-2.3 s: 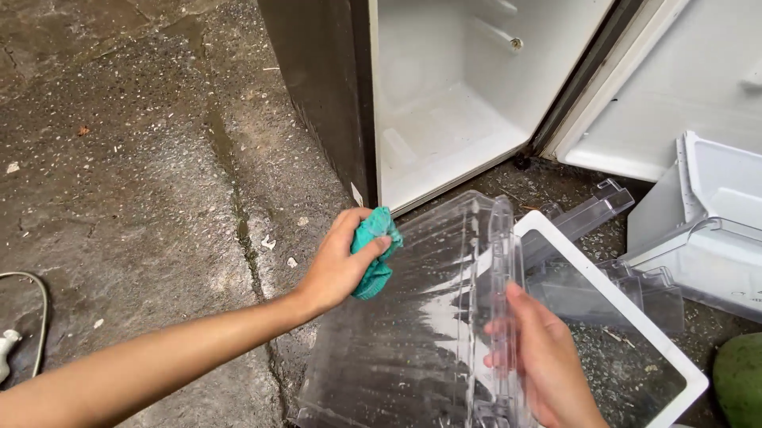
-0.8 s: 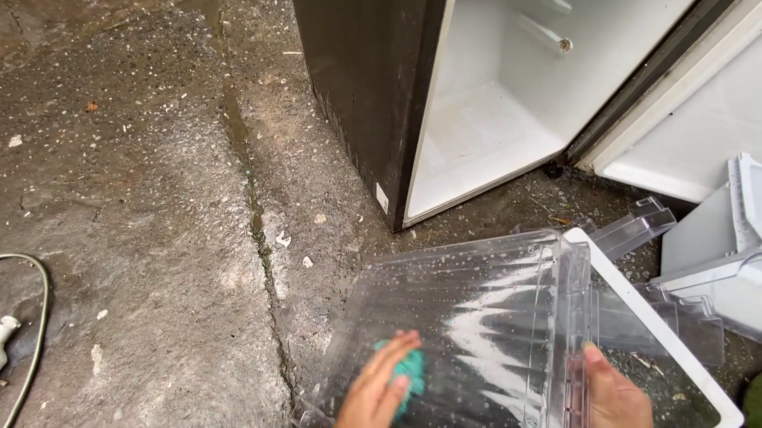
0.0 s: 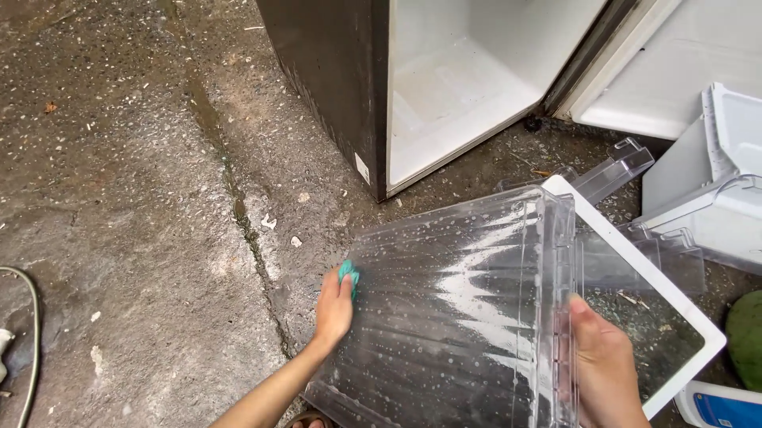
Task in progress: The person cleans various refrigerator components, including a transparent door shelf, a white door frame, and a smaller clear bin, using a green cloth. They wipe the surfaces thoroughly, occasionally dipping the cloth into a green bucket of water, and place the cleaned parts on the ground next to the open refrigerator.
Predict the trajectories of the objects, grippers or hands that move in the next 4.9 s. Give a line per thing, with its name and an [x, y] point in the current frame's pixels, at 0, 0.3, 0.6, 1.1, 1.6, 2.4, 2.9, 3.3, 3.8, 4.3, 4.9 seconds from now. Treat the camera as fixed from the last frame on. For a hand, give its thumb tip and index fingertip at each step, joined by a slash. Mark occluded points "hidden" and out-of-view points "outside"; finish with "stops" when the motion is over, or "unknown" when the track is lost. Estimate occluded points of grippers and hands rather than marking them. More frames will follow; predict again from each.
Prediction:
clear plastic fridge shelf tray: [450, 319] [453, 326] [468, 319] [519, 270] [544, 262] [549, 262] [549, 266] [557, 264] [599, 251] [604, 227] [595, 247]
green cloth: [349, 279] [463, 383] [345, 333] [372, 288] [427, 250] [559, 334] [403, 236] [537, 334] [622, 339] [702, 338] outside
left hand: [347, 275]/[349, 267] [468, 412]/[481, 363] [342, 326]/[338, 304] [367, 278]/[372, 265] [432, 248]/[429, 230] [549, 356]/[590, 349] [411, 244]/[409, 229] [536, 352]/[547, 338] [626, 354]/[632, 334] [710, 371]/[722, 349] outside
right hand: [572, 297]/[557, 333] [591, 311]/[575, 347] [612, 289]/[572, 303] [696, 251]/[627, 275] [667, 341]/[609, 345] [669, 322]/[618, 328] [675, 330]/[623, 335] [687, 334]/[622, 337] [739, 303]/[679, 297] [720, 288]/[674, 308] [686, 301]/[642, 297]

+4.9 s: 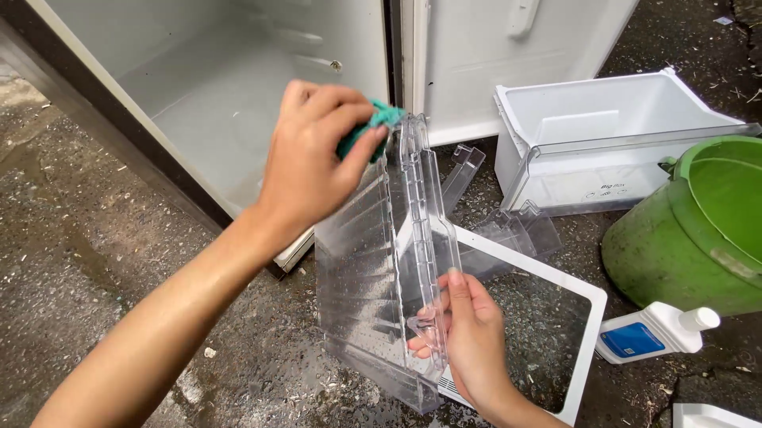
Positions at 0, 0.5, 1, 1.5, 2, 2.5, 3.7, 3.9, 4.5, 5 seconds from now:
clear plastic fridge shelf tray: [383, 262] [366, 240] [337, 260] [312, 245] [320, 239] [319, 260] [305, 224] [313, 217] [321, 215] [325, 215]
green cloth: [370, 128] [407, 293] [294, 122] [313, 90] [312, 86] [338, 175] [304, 152] [332, 195] [318, 209] [260, 240]
left hand: [384, 128]/[375, 118] [411, 311]/[412, 302] [308, 102]/[302, 96] [313, 93]/[291, 104] [306, 92]/[284, 101] [340, 184]/[316, 184] [312, 131]/[299, 134] [338, 187]/[325, 191] [343, 179]/[323, 192] [296, 211]/[292, 206]
right hand: [458, 277]/[435, 286] [435, 265]/[414, 267] [381, 259]/[371, 236] [356, 243]/[345, 226] [366, 238]/[352, 217] [363, 231]/[335, 245] [272, 297]/[274, 237] [284, 299]/[273, 275] [302, 311]/[295, 246] [310, 330]/[307, 273]

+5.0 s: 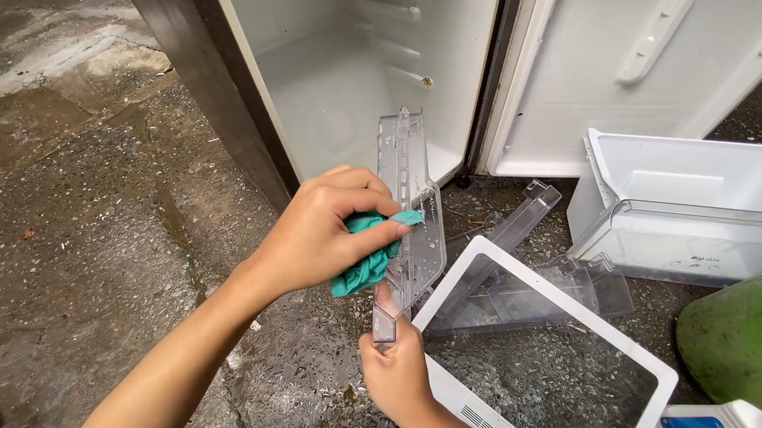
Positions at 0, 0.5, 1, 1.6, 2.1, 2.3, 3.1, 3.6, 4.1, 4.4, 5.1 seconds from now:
clear plastic fridge shelf tray: [405, 232] [393, 245] [371, 318] [423, 408] outside outside outside outside outside outside [295, 386]
green cloth: [369, 250] [340, 213] [327, 236] [446, 359] [457, 374] [452, 390] [503, 388] [432, 375] [504, 414] [387, 414] [143, 399]
left hand: [409, 230]/[402, 224] [366, 177]/[368, 171] [372, 222]/[392, 201] [484, 374]/[473, 350] [440, 410]/[495, 349] [445, 413]/[486, 375] outside [398, 421]/[424, 419] outside outside [154, 388]/[195, 388]
right hand: [371, 339]/[376, 283] [404, 297]/[392, 238] [495, 293]/[463, 319] outside/[495, 394] [533, 409]/[496, 367] outside outside outside outside outside [415, 311]/[387, 327]

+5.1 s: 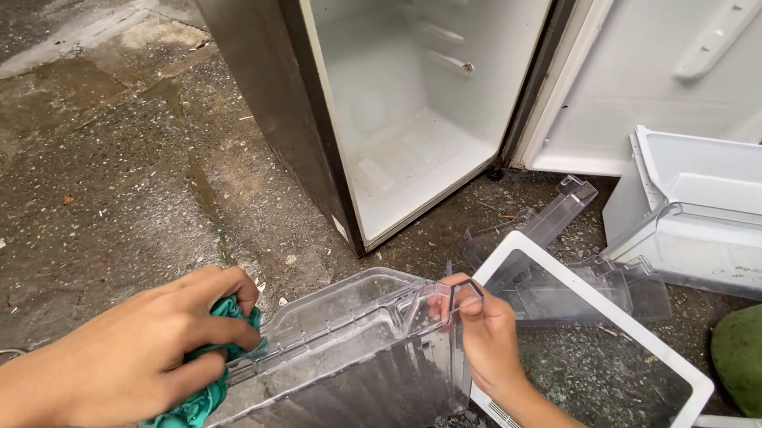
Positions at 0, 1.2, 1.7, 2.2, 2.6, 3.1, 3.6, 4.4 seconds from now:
clear plastic fridge shelf tray: [345, 363] [401, 348] [420, 333] [384, 312] [392, 289] [353, 321] [348, 289] [351, 303]
green cloth: [208, 363] [455, 246] [425, 323] [294, 394] [342, 323] [393, 250] [337, 233] [384, 245]
left hand: [219, 353]/[253, 357] [453, 267]/[479, 215] [403, 355]/[402, 329] outside/[267, 405] [342, 334]/[354, 296] [398, 251]/[400, 217] [345, 231]/[359, 210] [373, 254]/[361, 255]
right hand: [470, 300]/[434, 313] [536, 194]/[487, 226] [531, 192]/[463, 225] [510, 184]/[501, 171] [511, 191]/[455, 227] [508, 194]/[502, 188] [497, 193]/[447, 202] [509, 199]/[474, 208]

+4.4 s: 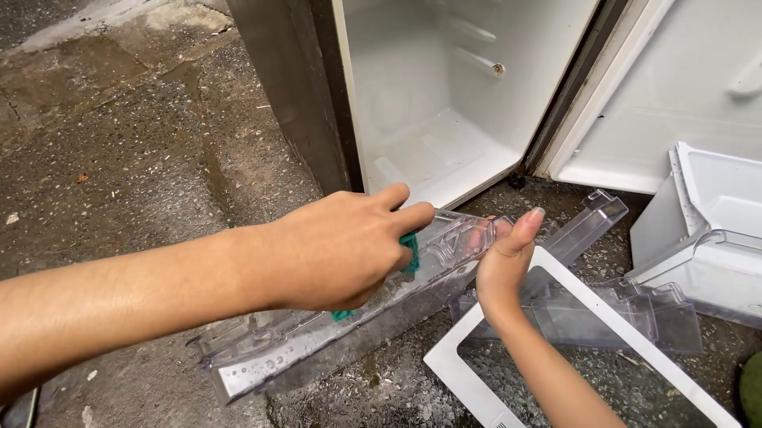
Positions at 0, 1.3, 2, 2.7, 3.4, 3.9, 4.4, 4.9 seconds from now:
clear plastic fridge shelf tray: [357, 315] [360, 307] [354, 318] [364, 326] [361, 307] [390, 240] [419, 174] [388, 266]
green cloth: [399, 259] [192, 306] [406, 262] [422, 243] [435, 228] [298, 230] [150, 233] [253, 324]
left hand: [386, 268]/[372, 268] [211, 294]/[247, 290] [405, 253]/[401, 245] [445, 254]/[444, 246] [478, 198]/[473, 193] unknown
right hand: [542, 216]/[499, 221] [547, 217]/[476, 229] [542, 208]/[470, 240] [517, 190]/[482, 244] [504, 255]/[473, 242] [561, 290]/[504, 295] [651, 234]/[588, 227] [546, 286]/[541, 288]

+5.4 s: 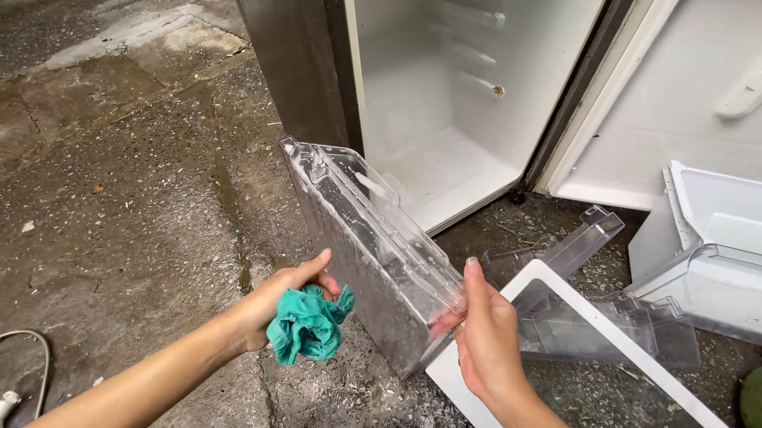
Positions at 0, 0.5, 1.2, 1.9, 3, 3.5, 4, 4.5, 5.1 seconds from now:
clear plastic fridge shelf tray: [375, 256] [370, 254] [381, 252] [379, 251] [395, 243] [398, 252] [399, 245] [394, 248] [402, 251]
green cloth: [310, 322] [319, 199] [347, 196] [401, 248] [453, 227] [424, 206] [436, 219] [417, 251] [418, 235]
left hand: [328, 254]/[334, 291] [304, 167]/[290, 165] [364, 208]/[338, 176] [377, 270]/[392, 270] [404, 243]/[391, 236] [407, 220]/[423, 221] [429, 231]/[442, 225] [433, 223]/[428, 240] [438, 212]/[438, 226]
right hand: [472, 266]/[456, 291] [440, 306]/[424, 326] [473, 314]/[487, 272] [407, 333]/[413, 334] [431, 327]/[435, 328] [447, 322]/[443, 323] [445, 319]/[438, 322] [438, 323]/[435, 329] [444, 325]/[440, 329]

